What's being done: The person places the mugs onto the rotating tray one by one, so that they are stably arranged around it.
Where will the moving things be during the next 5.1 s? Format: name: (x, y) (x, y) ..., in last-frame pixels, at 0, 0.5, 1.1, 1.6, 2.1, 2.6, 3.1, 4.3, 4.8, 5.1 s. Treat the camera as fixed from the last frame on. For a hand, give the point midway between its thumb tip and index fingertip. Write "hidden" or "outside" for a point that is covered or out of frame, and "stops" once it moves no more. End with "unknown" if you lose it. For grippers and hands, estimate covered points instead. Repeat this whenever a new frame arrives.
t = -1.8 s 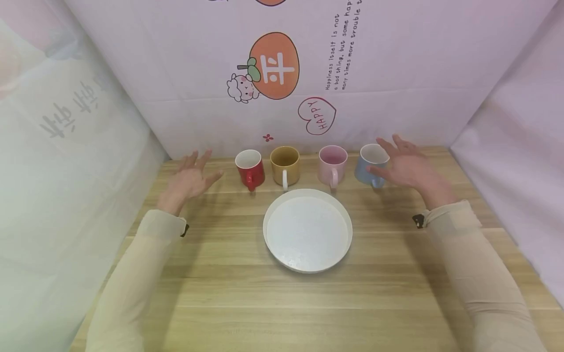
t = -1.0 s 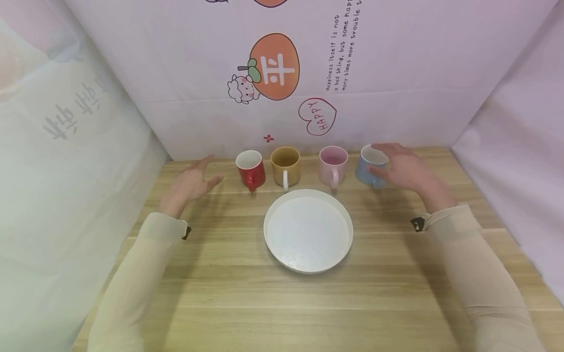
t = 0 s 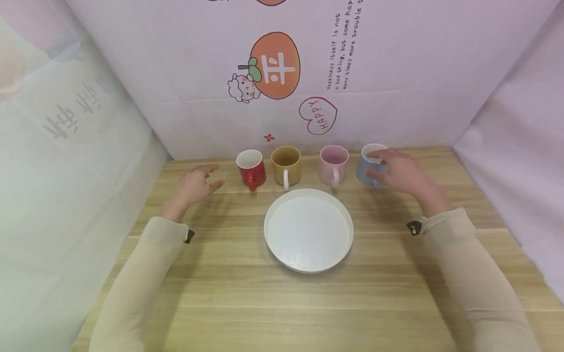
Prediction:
left hand: (227, 173) (232, 176) (236, 180) (241, 183) (244, 188) (247, 192) (250, 196) (262, 208) (267, 213) (269, 214)
right hand: (373, 163) (372, 166) (368, 168) (365, 171) (363, 174) (361, 175) (360, 176) (357, 177) stops

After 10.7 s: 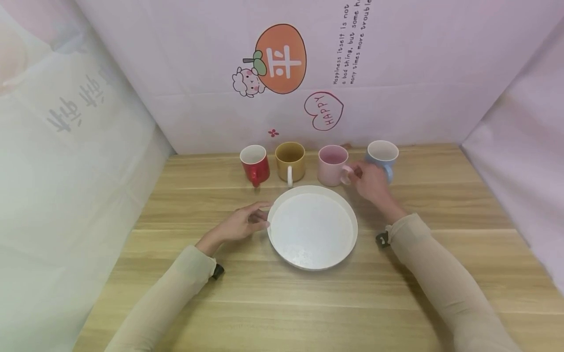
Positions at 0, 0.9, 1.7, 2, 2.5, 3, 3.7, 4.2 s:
pink mug: (332, 164) (333, 165) (334, 166) (333, 168) (330, 170) (322, 176) (311, 184) (305, 188)
right hand: (356, 172) (358, 172) (361, 174) (359, 176) (357, 178) (351, 184) (339, 191) (332, 196)

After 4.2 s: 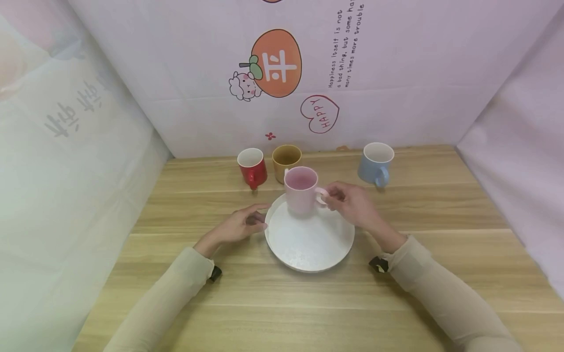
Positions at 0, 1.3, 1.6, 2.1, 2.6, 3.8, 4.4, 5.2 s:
pink mug: (301, 190) (287, 201) (286, 203) (287, 204) (288, 203) (287, 203) (288, 204) (284, 209)
right hand: (328, 197) (315, 207) (315, 209) (316, 211) (315, 205) (313, 192) (318, 189) (332, 185)

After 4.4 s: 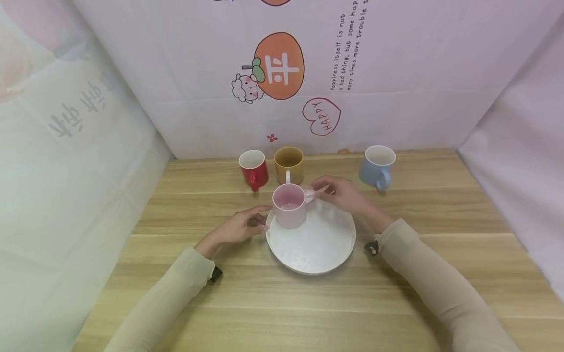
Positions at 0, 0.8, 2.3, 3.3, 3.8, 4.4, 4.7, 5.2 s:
right hand: (320, 191) (333, 187) (350, 182) (364, 180) (370, 180) (377, 178) (380, 177) (387, 175)

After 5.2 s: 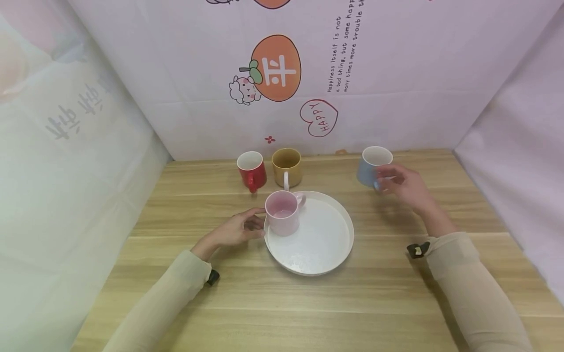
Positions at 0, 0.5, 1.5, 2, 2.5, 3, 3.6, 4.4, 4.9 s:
right hand: (384, 175) (389, 174) stops

